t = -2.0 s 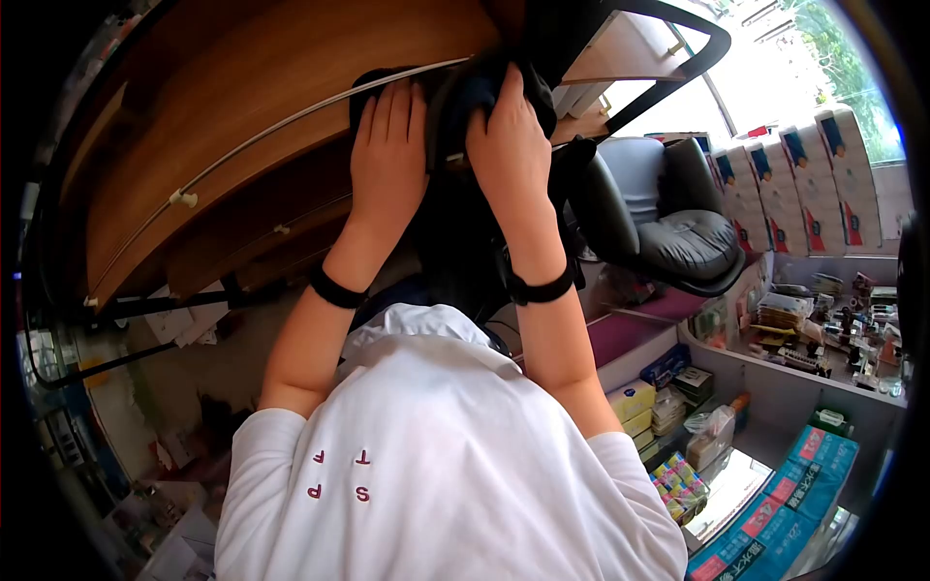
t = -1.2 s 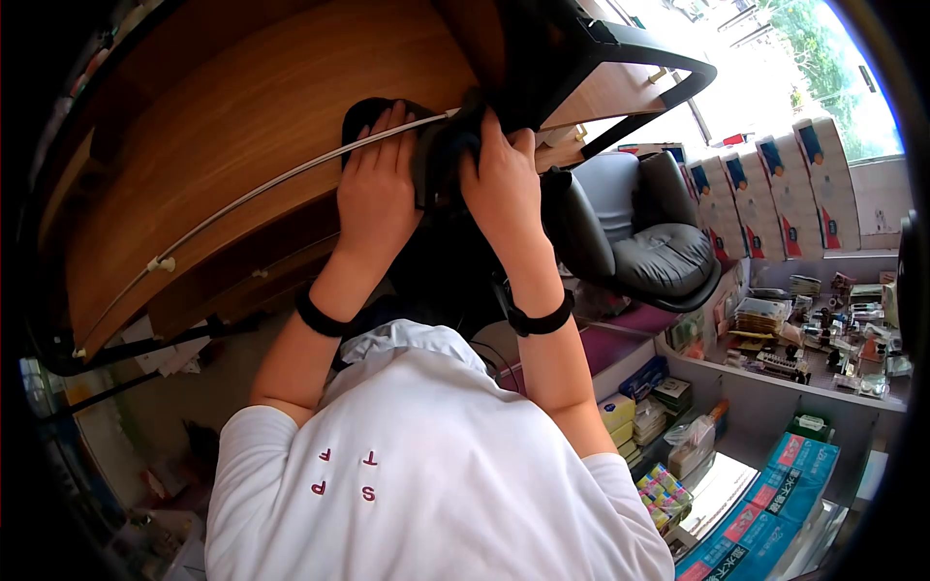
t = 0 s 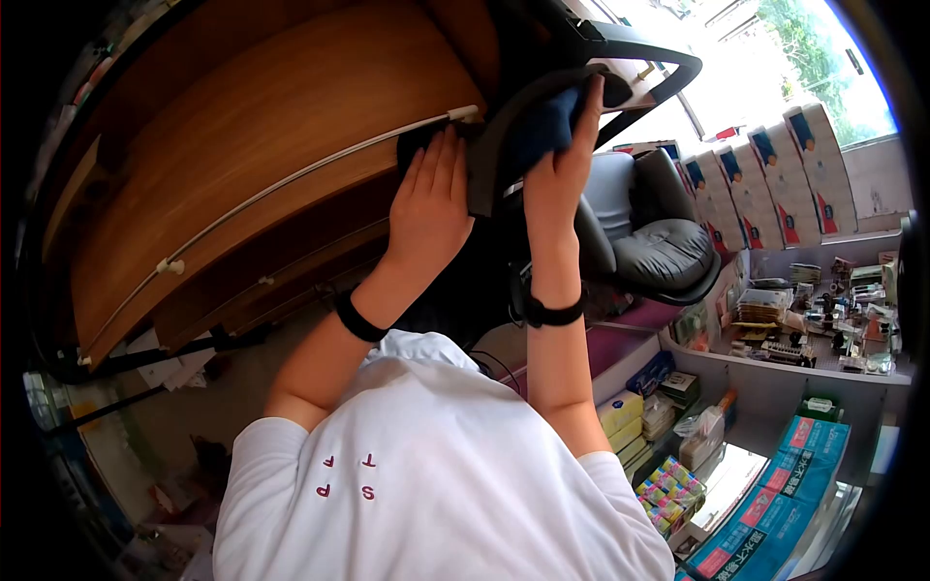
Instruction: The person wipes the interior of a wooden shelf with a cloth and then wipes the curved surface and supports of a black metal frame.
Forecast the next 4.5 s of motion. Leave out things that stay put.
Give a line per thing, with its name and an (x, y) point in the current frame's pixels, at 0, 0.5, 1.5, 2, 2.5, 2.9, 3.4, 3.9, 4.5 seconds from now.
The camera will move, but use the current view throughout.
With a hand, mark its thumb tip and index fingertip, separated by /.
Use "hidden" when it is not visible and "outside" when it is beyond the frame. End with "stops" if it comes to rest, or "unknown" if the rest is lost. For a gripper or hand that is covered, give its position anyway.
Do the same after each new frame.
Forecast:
dark gray and blue cloth: (506, 134) (496, 141) (479, 181) (482, 201) (462, 212) (450, 214) (366, 239) (350, 248) (355, 242)
left hand: (458, 198)/(460, 138) (454, 199)/(460, 138) (446, 194)/(484, 141) (463, 207)/(495, 164) (447, 223)/(449, 199) (420, 228)/(422, 203) (332, 268)/(330, 240) (317, 275)/(310, 246) (335, 284)/(327, 247)
right hand: (552, 121)/(594, 79) (528, 110)/(567, 80) (505, 161)/(533, 148) (496, 195)/(519, 181) (487, 206)/(498, 197) (482, 205)/(505, 196) (392, 222)/(406, 201) (378, 243)/(386, 219) (380, 231)/(382, 207)

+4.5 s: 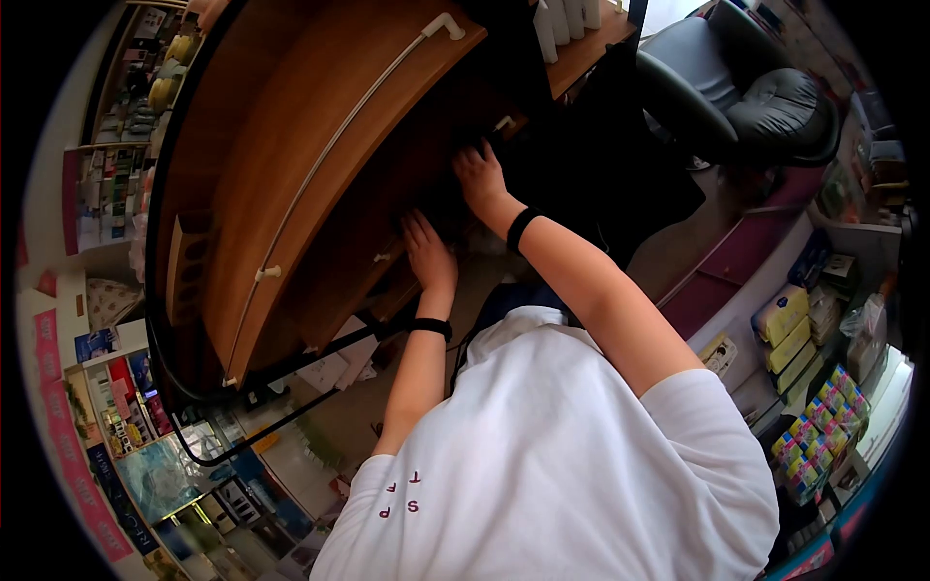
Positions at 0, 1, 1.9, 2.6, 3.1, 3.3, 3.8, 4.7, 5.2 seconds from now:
dark gray and blue cloth: (443, 192) (399, 236) (341, 311) (349, 309) (329, 281) (324, 268) (343, 254) (398, 228) (375, 243)
left hand: (440, 237)/(416, 206) (388, 281)/(378, 257) (328, 342)/(320, 320) (343, 331)/(326, 310) (308, 294)/(302, 276) (291, 279)/(286, 265) (328, 258)/(321, 245) (402, 212)/(407, 190) (364, 239)/(364, 226)
right hand: (465, 173)/(457, 150) (424, 224)/(418, 197) (356, 313)/(345, 292) (377, 304)/(352, 283) (355, 289)/(348, 268) (334, 300)/(319, 279) (354, 301)/(346, 280) (366, 279)/(370, 264) (363, 281)/(365, 264)

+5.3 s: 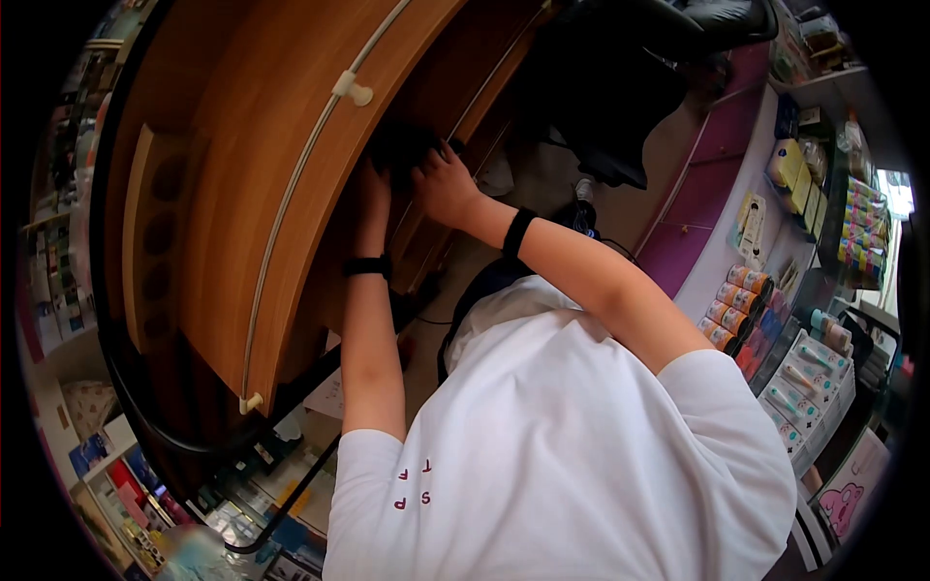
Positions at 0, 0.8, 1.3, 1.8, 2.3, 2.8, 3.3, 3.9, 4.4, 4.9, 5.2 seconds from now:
dark gray and blue cloth: (404, 148) (353, 277) (359, 255) (443, 146) (408, 194) (346, 303) (367, 275) (425, 179) (396, 229) (351, 314) (370, 277)
left hand: (387, 160)/(372, 149) (333, 293)/(307, 299) (342, 266)/(317, 261) (421, 168)/(410, 149) (389, 232)/(381, 212) (342, 337)/(330, 325) (366, 311)/(350, 294) (415, 216)/(399, 197) (385, 269)/(369, 251) (352, 343)/(334, 331) (370, 305)/(354, 296)
right hand: (419, 190)/(419, 170) (369, 244)/(339, 227) (377, 232)/(362, 230) (484, 161)/(464, 138) (449, 208)/(425, 196) (392, 302)/(371, 311) (420, 269)/(394, 271) (472, 195)/(446, 181) (448, 243)/(431, 241) (397, 312)/(377, 318) (428, 263)/(408, 263)

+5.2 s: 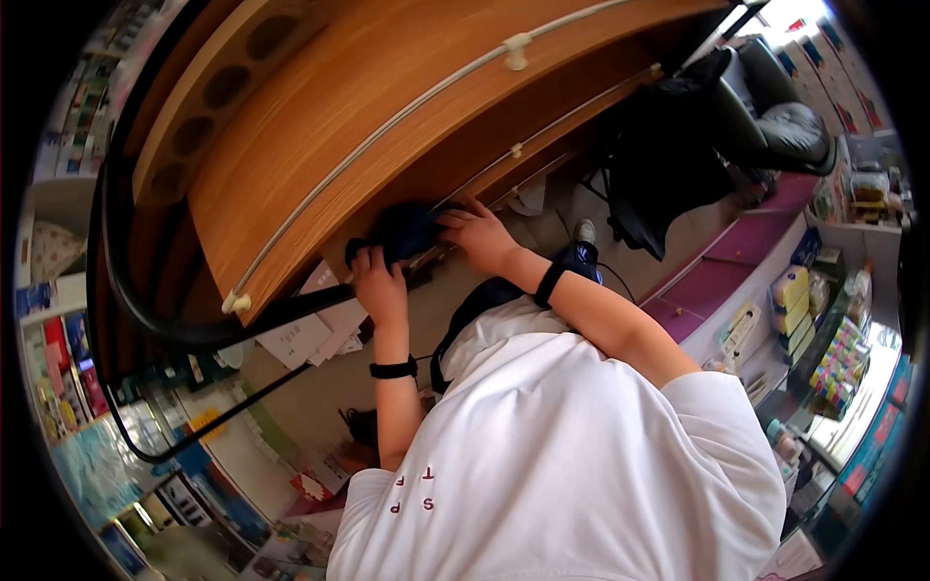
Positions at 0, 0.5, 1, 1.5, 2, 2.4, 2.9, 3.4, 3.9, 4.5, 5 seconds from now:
dark gray and blue cloth: (401, 232) (539, 148) (574, 126) (613, 95) (646, 84) (655, 84) (635, 96) (569, 137) (524, 157) (463, 197) (468, 182)
left hand: (390, 260)/(379, 244) (504, 174)/(502, 154) (548, 142)/(550, 121) (597, 108)/(599, 91) (637, 85)/(647, 71) (653, 76)/(671, 58) (626, 89)/(647, 74) (554, 138)/(571, 109) (502, 182)/(519, 153) (441, 231)/(441, 197) (407, 225)/(399, 203)
right hand: (460, 243)/(442, 235) (559, 196)/(560, 169) (568, 162)/(571, 140) (614, 125)/(612, 115) (639, 123)/(640, 99) (643, 123)/(641, 102) (630, 128)/(627, 104) (573, 172)/(566, 148) (540, 197)/(536, 175) (502, 221)/(507, 199) (564, 178)/(551, 149)

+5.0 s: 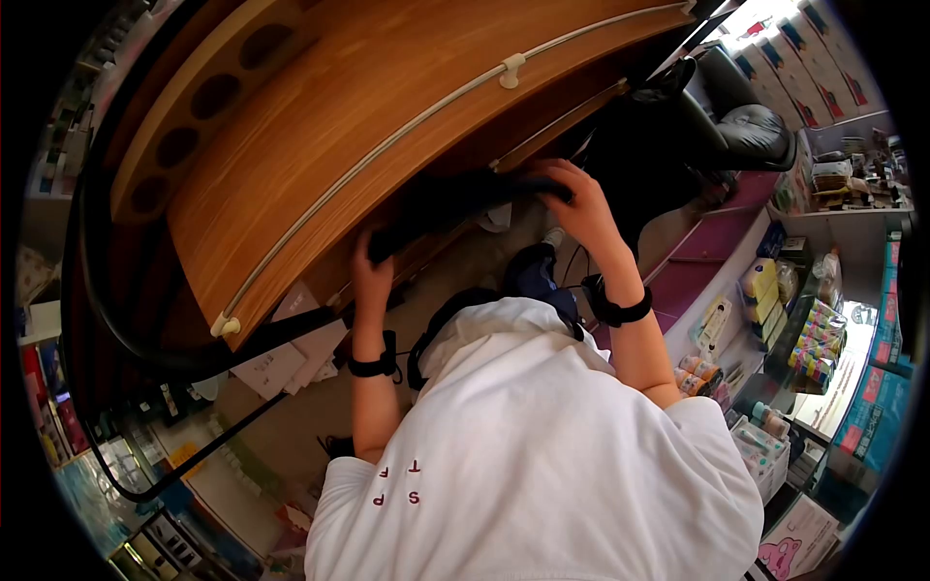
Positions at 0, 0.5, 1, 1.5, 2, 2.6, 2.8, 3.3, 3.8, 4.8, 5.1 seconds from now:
dark gray and blue cloth: (453, 198) (518, 201) (544, 189) (558, 200) (486, 216) (371, 253) (347, 260) (378, 261) (363, 263) (342, 267) (326, 268)
left hand: (392, 242)/(383, 221) (442, 166)/(425, 170) (477, 151)/(473, 150) (495, 206)/(491, 168) (398, 227)/(393, 206) (305, 302)/(295, 306) (289, 293)/(278, 294) (378, 328)/(364, 330) (344, 317)/(333, 327) (372, 289)/(341, 291) (353, 279)/(331, 286)
right hand: (547, 190)/(535, 163) (591, 182)/(582, 188) (618, 187)/(610, 199) (639, 190)/(643, 168) (586, 188)/(582, 150) (461, 141)/(451, 124) (453, 129)/(442, 111) (446, 135)/(434, 118) (393, 151)/(379, 131) (342, 250)/(307, 237) (318, 253)/(286, 244)

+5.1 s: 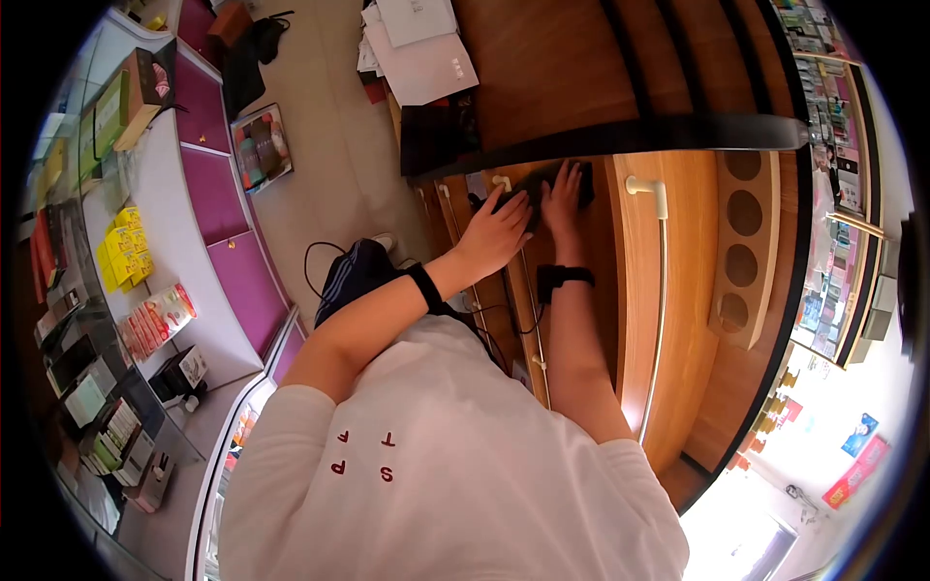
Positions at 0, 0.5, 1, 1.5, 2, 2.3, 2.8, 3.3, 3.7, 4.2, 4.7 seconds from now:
dark gray and blue cloth: (535, 193) (547, 186) (551, 235) (554, 286) (555, 336) (528, 303) (502, 236) (523, 293) (577, 273) (428, 133) outside
left hand: (526, 234)/(531, 207) (529, 198)/(539, 170) (548, 201)/(560, 186) (575, 313)/(587, 306) (545, 336)/(561, 324) (499, 316)/(509, 305) (471, 269)/(484, 256) (492, 284)/(508, 279) (536, 263)/(564, 262) (405, 77)/(429, 70) outside
right hand: (542, 178)/(568, 156) (548, 159)/(564, 146) (571, 219)/(591, 211) (582, 329)/(601, 325) (553, 343)/(574, 330) (520, 303)/(543, 293) (507, 234)/(527, 224) (526, 295)/(539, 288) (585, 294)/(595, 289) (459, 156)/(478, 160) outside

